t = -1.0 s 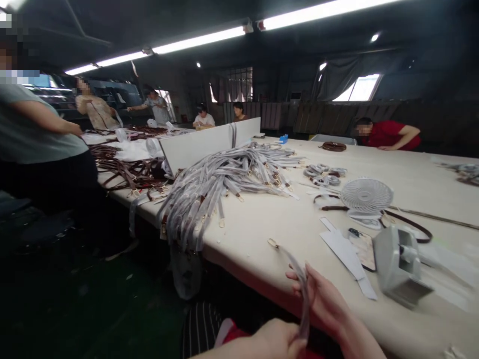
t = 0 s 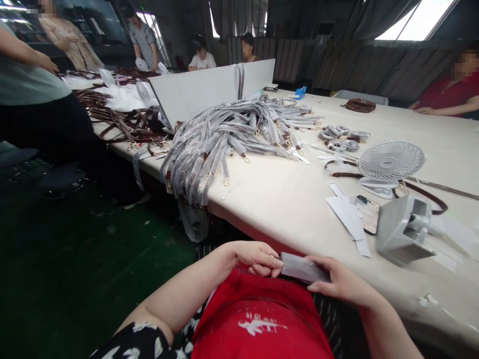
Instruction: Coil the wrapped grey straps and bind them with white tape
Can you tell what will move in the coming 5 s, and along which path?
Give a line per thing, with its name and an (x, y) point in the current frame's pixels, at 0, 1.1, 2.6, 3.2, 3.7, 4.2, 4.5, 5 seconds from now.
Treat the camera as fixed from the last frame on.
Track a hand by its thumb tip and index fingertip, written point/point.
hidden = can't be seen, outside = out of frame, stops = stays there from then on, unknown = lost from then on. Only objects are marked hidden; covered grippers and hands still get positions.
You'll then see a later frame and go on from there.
wrapped grey strap with gold clasp: (299, 267) (289, 246) (275, 238) (273, 224) (278, 228) (274, 217) (262, 208) (287, 201)
left hand: (284, 266)/(276, 278) (291, 226)/(296, 219) (269, 214)/(275, 238) (277, 233)/(267, 227) (273, 201)/(281, 231) (268, 198)/(271, 220) (259, 189)/(265, 201) (245, 178)/(263, 189)
right hand: (305, 284)/(297, 268) (280, 256)/(276, 265) unknown

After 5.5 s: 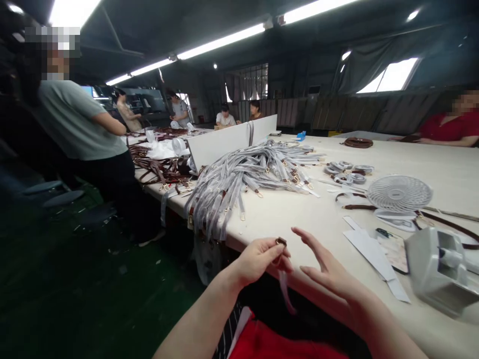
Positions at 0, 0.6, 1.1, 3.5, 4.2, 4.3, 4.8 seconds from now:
wrapped grey strap with gold clasp: (283, 267) (284, 273) (288, 264) (285, 269) (262, 242) (255, 233) (290, 263)
left hand: (286, 246)/(289, 258) (279, 254)/(264, 274) (282, 249)/(284, 266) (292, 277)/(283, 280) (242, 221)/(259, 235) (235, 214)/(254, 223) (304, 277)/(288, 271)
right hand: (302, 268)/(295, 236) (279, 267)/(265, 268) (281, 278)/(274, 256) (308, 270)/(306, 284) (292, 290)/(289, 282) (292, 287)/(289, 288) (312, 263)/(312, 270)

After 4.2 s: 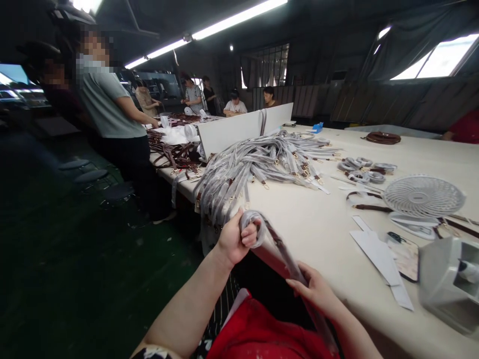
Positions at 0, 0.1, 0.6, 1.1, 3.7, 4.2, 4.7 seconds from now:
wrapped grey strap with gold clasp: (262, 231) (256, 222) (287, 254) (278, 267) (296, 320) (296, 317) (294, 320)
left hand: (243, 209)/(258, 224) (237, 201)/(254, 212) (300, 269)/(284, 261) (275, 240)/(284, 271) (286, 295)/(281, 307) (288, 294)/(282, 306) unknown
right hand: (287, 279)/(285, 272) (287, 277)/(285, 277) (309, 256)/(308, 263) (291, 260)/(282, 273) unknown

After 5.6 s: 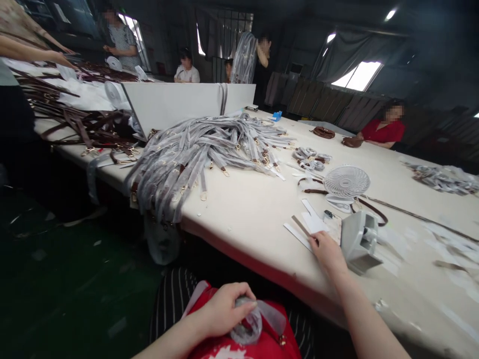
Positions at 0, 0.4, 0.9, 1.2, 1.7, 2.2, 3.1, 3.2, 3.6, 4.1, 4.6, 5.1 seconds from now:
wrapped grey strap with gold clasp: (247, 321) (236, 313) (235, 316) (235, 318) (240, 324) (241, 326) (240, 302) (244, 295) (257, 279) (264, 278) (271, 278) (265, 275)
white paper strip: (302, 226) (265, 277) (242, 298) (249, 300) (247, 294) (245, 293) (250, 290) (254, 288) (255, 281) (261, 283) (273, 285) (266, 282)
piece of clear tape: hidden hidden hidden hidden hidden hidden hidden hidden hidden (367, 266) (285, 296) (282, 283)
left hand: (253, 302)/(253, 306) (243, 285)/(242, 292) (243, 287)/(244, 294) (241, 288)/(240, 304) (247, 297)/(247, 310) (246, 294)/(244, 306) (252, 289)/(252, 278) (254, 280)/(253, 273) (260, 269)/(256, 265) (264, 270)/(260, 266) (273, 274)/(271, 269) (263, 272)/(265, 269)
right hand: (313, 236)/(311, 238) (283, 271)/(276, 277) (243, 309)/(246, 318) (243, 303)/(250, 300) (244, 275)/(245, 294) (248, 289)/(247, 302) (258, 295)/(244, 290) (262, 294)/(246, 285) (384, 247)/(375, 251) (370, 267)/(364, 273) (288, 292)/(284, 303) (289, 286)/(283, 292)

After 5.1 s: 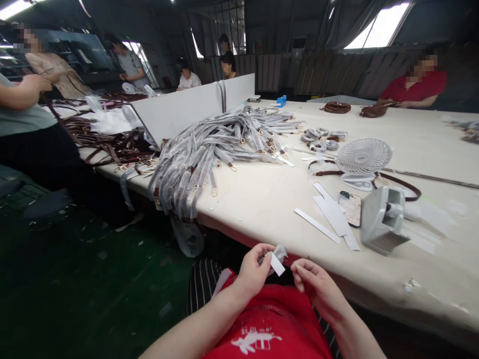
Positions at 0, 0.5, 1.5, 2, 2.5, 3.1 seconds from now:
wrapped grey strap with gold clasp: (275, 258) (281, 269) (272, 261) (271, 262) (268, 265) (274, 263)
white paper strip: (276, 264) (283, 281) (273, 269) (269, 263) (262, 259) (269, 257)
piece of clear tape: (290, 264) (286, 273) (276, 274) (274, 271) hidden hidden
left hand: (272, 255)/(275, 253) (281, 270)/(289, 270) (269, 259)/(274, 254) (275, 272)/(274, 259) (269, 271)/(269, 258) (267, 255)/(273, 242)
right hand: (296, 266)/(292, 272) (294, 268)/(288, 266) (278, 276)/(278, 283) (273, 277)/(276, 291) (284, 268)/(283, 251) (279, 273)/(276, 246)

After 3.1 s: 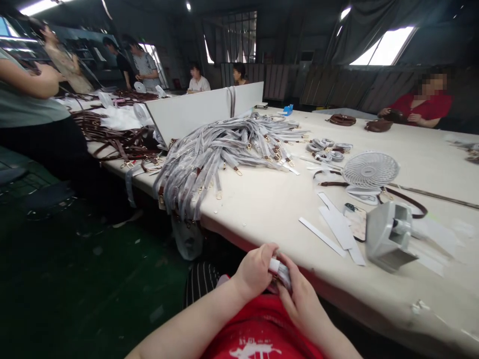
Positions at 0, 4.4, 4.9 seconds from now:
wrapped grey strap with gold clasp: hidden (270, 239) (260, 255)
left hand: (272, 264)/(280, 251) (269, 256)/(279, 261) (261, 239)/(268, 243)
right hand: (285, 284)/(282, 255) (273, 248)/(266, 252) (266, 269)/(257, 263)

